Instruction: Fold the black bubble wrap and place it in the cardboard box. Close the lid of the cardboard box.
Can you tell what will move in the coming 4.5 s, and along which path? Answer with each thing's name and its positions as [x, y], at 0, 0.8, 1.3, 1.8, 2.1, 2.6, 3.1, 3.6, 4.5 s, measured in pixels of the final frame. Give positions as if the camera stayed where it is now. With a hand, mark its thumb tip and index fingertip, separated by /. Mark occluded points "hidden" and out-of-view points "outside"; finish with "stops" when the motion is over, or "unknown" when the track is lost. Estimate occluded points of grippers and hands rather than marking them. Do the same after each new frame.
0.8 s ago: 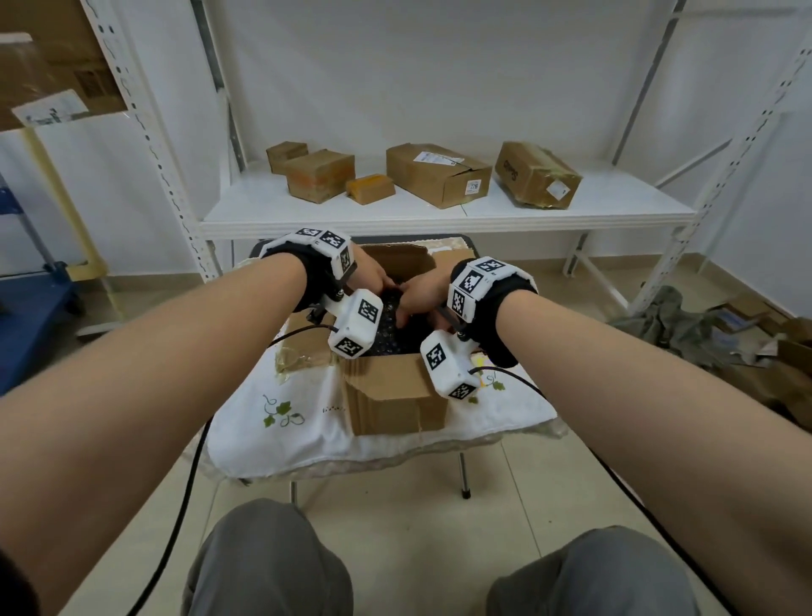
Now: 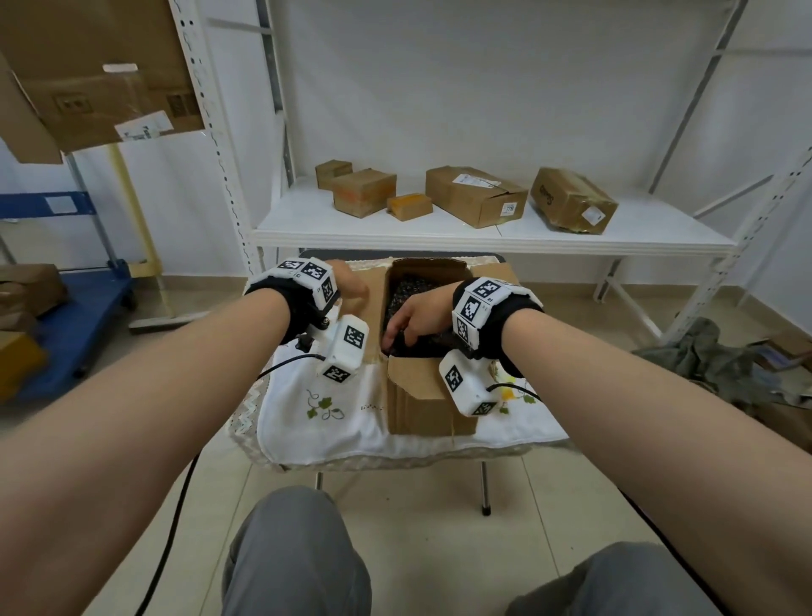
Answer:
black bubble wrap: [412, 312] [432, 323] [452, 326] [463, 317] stops
left hand: [366, 294]/[350, 293] [388, 314]/[415, 275] [401, 388]/[434, 320] [393, 394]/[445, 322] [431, 338]/[434, 290] [425, 341]/[431, 286] [431, 346]/[429, 292] [392, 274]/[364, 268] [421, 327]/[419, 299]
right hand: [410, 336]/[388, 347] [454, 316]/[446, 294] [450, 295]/[448, 309] [447, 273]/[447, 287] [461, 243]/[457, 265] [505, 278]/[511, 279] [460, 316]/[454, 288] [457, 326]/[455, 289] [447, 324]/[449, 284]

